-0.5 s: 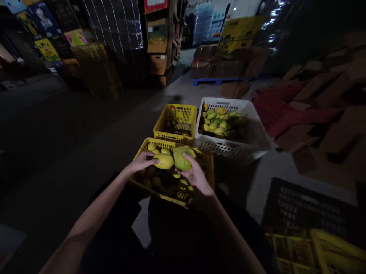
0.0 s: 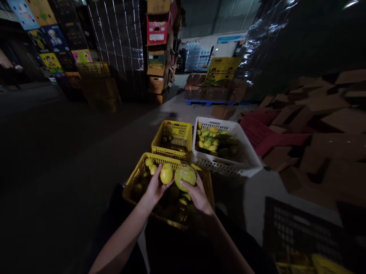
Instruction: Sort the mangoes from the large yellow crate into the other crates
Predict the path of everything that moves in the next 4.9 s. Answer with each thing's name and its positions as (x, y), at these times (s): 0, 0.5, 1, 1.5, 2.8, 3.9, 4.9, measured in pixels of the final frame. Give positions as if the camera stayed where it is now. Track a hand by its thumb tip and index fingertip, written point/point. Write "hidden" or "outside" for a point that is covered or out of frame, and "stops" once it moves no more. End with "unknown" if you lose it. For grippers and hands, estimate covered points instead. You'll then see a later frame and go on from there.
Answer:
small yellow mango: (166, 174) (156, 175) (152, 177) (155, 173) (157, 165) (156, 169) (160, 163)
large round green mango: (185, 177) (174, 185) (168, 180) (175, 177) (183, 167) (182, 174) (180, 167)
left hand: (163, 164)/(167, 165) (154, 162)/(160, 163) (147, 168)/(153, 168) (151, 165)/(156, 165) (154, 166)/(154, 162) (150, 163)/(161, 164) (157, 164)/(156, 162)
right hand: (179, 180)/(187, 169) (165, 194)/(176, 172) (171, 174)/(170, 170) (180, 167)/(174, 168) (187, 169)/(184, 163) (189, 163)/(182, 166) (183, 171)/(186, 162)

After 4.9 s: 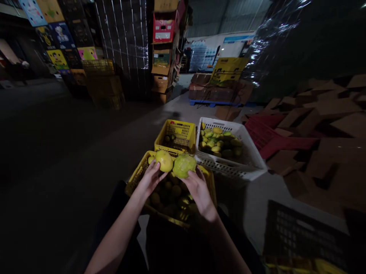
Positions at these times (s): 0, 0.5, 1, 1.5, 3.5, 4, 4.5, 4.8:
large round green mango: (184, 166) (184, 165) (185, 173) (184, 171) (225, 146) hidden hidden hidden
left hand: (162, 162)/(160, 160) (156, 161)/(161, 157) (158, 160)/(166, 165) (159, 159)/(165, 164) (155, 188)/(154, 188) (166, 213)/(160, 209) (188, 181)/(185, 167) (191, 181)/(193, 171)
right hand: (187, 170)/(191, 161) (193, 165)/(188, 161) (193, 165)/(184, 167) (192, 166)/(180, 166) (223, 171)/(226, 165) (213, 180)/(209, 172) (235, 177)/(238, 177) (247, 180)/(248, 178)

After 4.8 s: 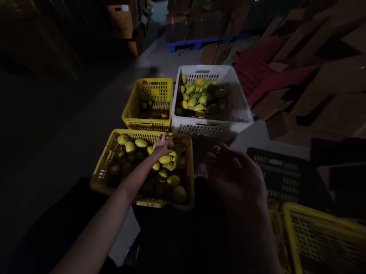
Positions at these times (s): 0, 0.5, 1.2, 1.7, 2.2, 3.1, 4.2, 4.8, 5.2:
yellow-green mango: (169, 142) (163, 162) (179, 168) (195, 161) (192, 169) (135, 200) (111, 202) (123, 186) (129, 176)
large golden-yellow mango: (157, 147) (157, 147) (157, 147) (157, 146) (157, 144) (125, 151) (116, 180) (124, 165) (126, 167)
left hand: (170, 151)/(172, 139) (165, 167)/(160, 158) (153, 169)/(153, 171) unknown
right hand: (223, 150)/(225, 146) (205, 149)/(207, 147) (183, 147)/(183, 150) (201, 142)/(197, 144) (195, 148)/(194, 147) (151, 162)/(146, 164) (125, 176)/(124, 173) (132, 160)/(135, 160) (137, 155)/(139, 152)

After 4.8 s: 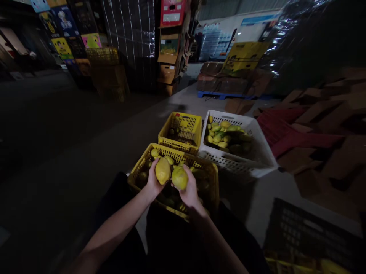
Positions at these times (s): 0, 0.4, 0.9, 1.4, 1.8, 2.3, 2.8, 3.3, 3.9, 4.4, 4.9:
yellow-green mango: (180, 178) (181, 174) (176, 167) (173, 165) (171, 163) (170, 163) (172, 166) (168, 170) (166, 164) (161, 163) (159, 160)
large golden-yellow mango: (163, 170) (164, 172) (165, 175) (167, 174) (186, 166) (190, 164) (191, 166) (184, 172) (186, 173) (187, 174) (188, 173)
left hand: (159, 157)/(167, 161) (160, 162)/(166, 159) (159, 162)/(166, 164) (167, 160)/(169, 165) (173, 163)/(172, 160) (177, 172)/(171, 155) (178, 174)/(174, 157) (164, 160)/(171, 165) (163, 158)/(170, 160) (157, 156)/(167, 157) (155, 151)/(164, 154)
right hand: (183, 164)/(181, 166) (187, 162)/(183, 162) (163, 178)/(168, 163) (161, 180)/(168, 161) (175, 171)/(186, 155) (181, 170)/(193, 155) (181, 172)/(193, 157) (185, 161)/(181, 166) unknown

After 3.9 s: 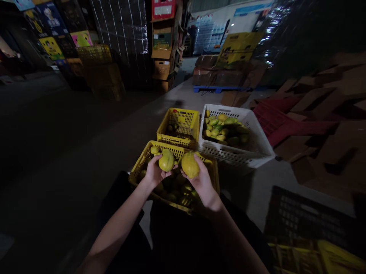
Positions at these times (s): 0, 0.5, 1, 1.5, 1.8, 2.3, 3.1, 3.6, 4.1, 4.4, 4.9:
yellow-green mango: (166, 161) (160, 160) (158, 157) (157, 157) (158, 161) (159, 173) (160, 158) (163, 162) (166, 161) stops
large golden-yellow mango: (186, 168) (188, 169) (189, 168) (189, 167) (190, 167) (188, 179) (186, 164) (188, 166) (188, 166) (185, 162) (185, 164)
left hand: (163, 155)/(170, 156) (157, 153)/(166, 153) (154, 149)/(163, 151) (154, 152)/(162, 147) (152, 148)/(162, 150) (158, 154)/(163, 163) (155, 150)/(165, 149) (159, 155)/(165, 148) (161, 154)/(169, 148) (159, 154)/(165, 148) (158, 154)/(163, 148)

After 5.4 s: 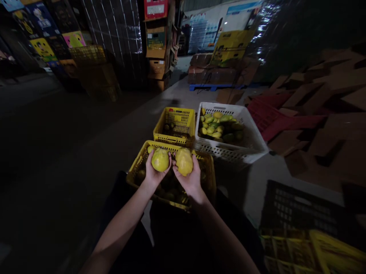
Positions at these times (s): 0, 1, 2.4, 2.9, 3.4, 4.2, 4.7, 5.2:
yellow-green mango: (160, 160) (159, 161) (157, 159) (153, 169) (154, 166) (171, 192) (229, 129) hidden
large golden-yellow mango: (184, 161) (183, 164) (181, 167) (178, 151) (175, 137) hidden hidden hidden
left hand: (155, 150)/(163, 147) (154, 154)/(160, 148) (153, 154)/(160, 151) (150, 163)/(153, 160) (151, 160)/(154, 158) (169, 181)/(172, 180) (184, 141)/(186, 140) unknown
right hand: (189, 153)/(182, 152) (187, 156)/(182, 156) (185, 156)/(177, 157) unknown

